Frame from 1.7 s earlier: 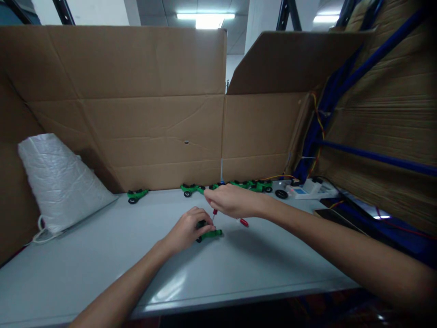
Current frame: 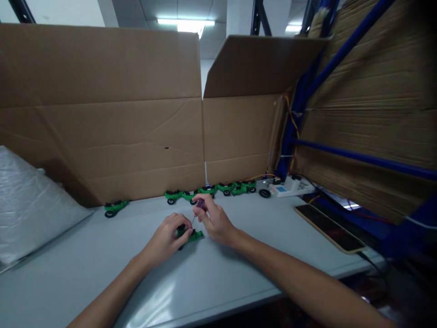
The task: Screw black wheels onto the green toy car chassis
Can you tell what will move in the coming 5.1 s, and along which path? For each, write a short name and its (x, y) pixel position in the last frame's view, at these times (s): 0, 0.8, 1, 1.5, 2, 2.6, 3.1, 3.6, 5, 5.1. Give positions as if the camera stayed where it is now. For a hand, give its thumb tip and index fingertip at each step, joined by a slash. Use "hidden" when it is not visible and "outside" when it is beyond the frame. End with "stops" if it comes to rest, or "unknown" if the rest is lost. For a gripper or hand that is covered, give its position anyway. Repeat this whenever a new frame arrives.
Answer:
purple-handled screwdriver: (199, 207) (200, 206) (199, 207) (196, 204) (193, 205) (189, 211) (190, 206) (187, 212) (191, 208) (191, 207)
right hand: (196, 210)/(193, 202) (196, 210)/(193, 200) (195, 211)/(192, 199) (197, 201)/(194, 197) (193, 205)/(190, 209) (185, 220)/(192, 220) (188, 215)/(185, 215) (185, 222)/(186, 213) (189, 217)/(185, 215) (189, 217)/(184, 214)

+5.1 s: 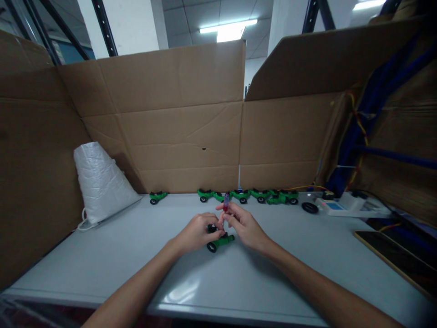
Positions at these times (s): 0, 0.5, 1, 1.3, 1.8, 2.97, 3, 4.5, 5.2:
purple-handled screwdriver: (226, 205) (234, 200) (236, 196) (235, 199) (232, 202) (229, 211) (228, 212) (234, 218) (230, 210)
small black plastic part: hidden hidden (223, 226) (223, 226) (223, 226) hidden hidden (221, 224) (219, 214)
left hand: (226, 234)/(223, 236) (222, 226)/(219, 229) (214, 214)/(210, 219) (206, 209)/(205, 211) (202, 206)/(204, 207) (219, 216)/(218, 213) (220, 217)/(219, 214) (224, 229)/(220, 228) (220, 219)/(220, 215)
right hand: (224, 215)/(218, 211) (230, 206)/(227, 203) (233, 203)/(232, 201) (234, 206)/(231, 205) (235, 208)/(228, 206) (221, 215)/(223, 219) (221, 215)/(222, 220) (235, 222)/(236, 224) (223, 215)/(226, 219)

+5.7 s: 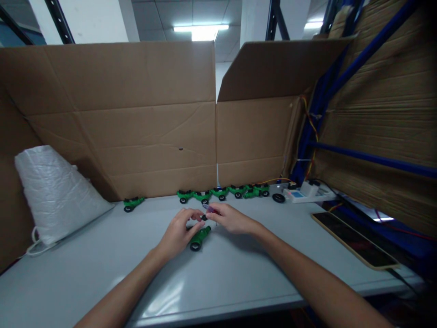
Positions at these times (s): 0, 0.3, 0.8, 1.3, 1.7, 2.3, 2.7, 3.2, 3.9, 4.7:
green toy car chassis: (199, 239) (199, 238) (199, 237) (198, 237) (204, 241) (213, 250) (212, 251) (212, 251) (213, 255) (211, 255)
purple-handled screwdriver: (210, 209) (213, 213) (214, 213) (213, 206) (214, 199) (214, 205) (214, 207) (212, 210) stops
small black plastic part: (203, 218) (210, 218) (212, 218) (213, 219) (213, 219) hidden hidden hidden hidden hidden
small black plastic part: hidden hidden hidden hidden (194, 231) (210, 235) (210, 235) (209, 235) hidden hidden
left hand: (202, 222)/(202, 216) (203, 226)/(202, 226) (206, 233)/(203, 230) (193, 230)/(195, 228) (198, 236)/(199, 233) (211, 239)/(212, 236) (210, 240)/(213, 235) (210, 240)/(211, 236) (210, 240)/(208, 241) (211, 240)/(208, 242)
right hand: (207, 215)/(210, 219) (212, 217)/(214, 215) (215, 218)/(215, 215) (212, 210)/(213, 214) (211, 201)/(214, 211) (208, 208)/(207, 201) (207, 211)/(208, 204) (205, 215)/(208, 209) (201, 215)/(208, 217) (201, 214)/(210, 212)

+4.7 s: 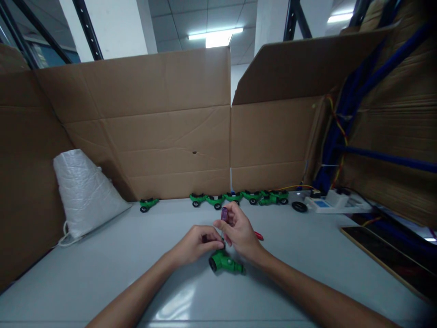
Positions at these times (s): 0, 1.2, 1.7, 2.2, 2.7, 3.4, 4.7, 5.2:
green toy car chassis: (225, 262) (225, 259) (225, 259) (224, 257) (225, 257) (224, 257) (223, 253) (222, 251)
purple-handled screwdriver: (225, 218) (218, 217) (222, 215) (219, 215) (217, 213) (217, 213) (214, 211) (216, 208)
left hand: (225, 246)/(222, 249) (226, 245)/(226, 248) (225, 243)/(225, 246) (224, 242)/(224, 245) (225, 241)/(223, 246) (225, 242)/(225, 246) (222, 237)/(219, 242) (220, 235)/(218, 239)
right hand: (215, 219)/(224, 217) (220, 210)/(216, 220) (223, 207)/(216, 217) (221, 206)/(213, 217) (219, 207)/(213, 217) (215, 214)/(217, 217) (211, 219)/(214, 216) (215, 214)/(212, 210)

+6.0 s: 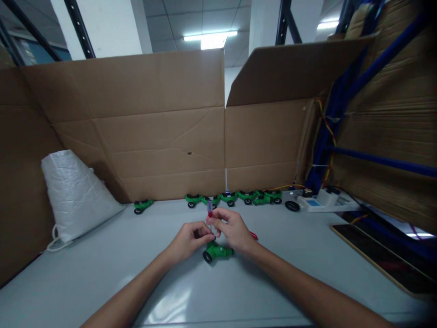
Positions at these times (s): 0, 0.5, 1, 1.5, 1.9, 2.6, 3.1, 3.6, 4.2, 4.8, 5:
purple-handled screwdriver: (210, 213) (212, 210) (211, 211) (211, 214) (211, 212) (214, 211) (210, 212) (208, 211) (220, 200) (224, 206) (217, 216)
left hand: (216, 237)/(212, 241) (216, 240)/(213, 242) (216, 240)/(215, 242) (216, 241)/(216, 242) (216, 242)/(215, 243) (215, 242)/(213, 243) (215, 240)/(212, 243) (215, 239)/(214, 242) (214, 235)/(211, 237) (205, 222)/(206, 222) (208, 224)/(205, 222)
right hand: (209, 218)/(210, 223) (210, 218)/(208, 218) (209, 221)/(213, 224) (207, 225)/(210, 228) (208, 223)/(212, 220) (209, 222)/(211, 224) (208, 224)/(210, 221) (208, 222)/(209, 220) (217, 210)/(218, 210) (222, 214)/(221, 215) (213, 224)/(215, 224)

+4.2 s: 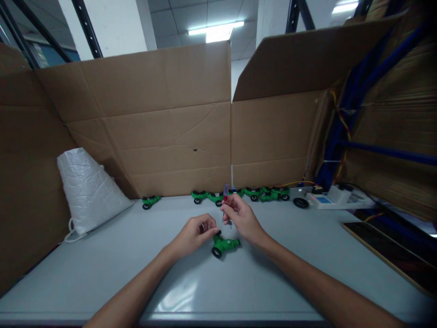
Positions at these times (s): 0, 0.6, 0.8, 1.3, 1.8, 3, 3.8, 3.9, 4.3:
green toy car chassis: (225, 245) (225, 245) (225, 245) (225, 245) (224, 245) (221, 243) (221, 242) (221, 240) (217, 240)
purple-handled screwdriver: (226, 196) (229, 202) (222, 211) (220, 218) (225, 222) (220, 215) (229, 211) (233, 210) (245, 200)
small black plastic part: (218, 233) (218, 233) (218, 233) (218, 233) (216, 234) (210, 221) (224, 227) stops
left hand: (219, 230)/(216, 232) (211, 217)/(212, 217) (214, 219)/(211, 218) (214, 220)/(212, 221) (223, 241)/(221, 234) (215, 225)/(212, 221) (221, 251)/(224, 241) (219, 250)/(224, 240) (218, 248)/(223, 241)
right hand: (223, 205)/(224, 206) (227, 210)/(226, 211) (218, 220)/(220, 220) (216, 220)/(218, 225) (228, 225)/(228, 229) (215, 220)/(221, 227) (227, 213)/(229, 217) (229, 211)/(232, 215) (242, 201)/(246, 206)

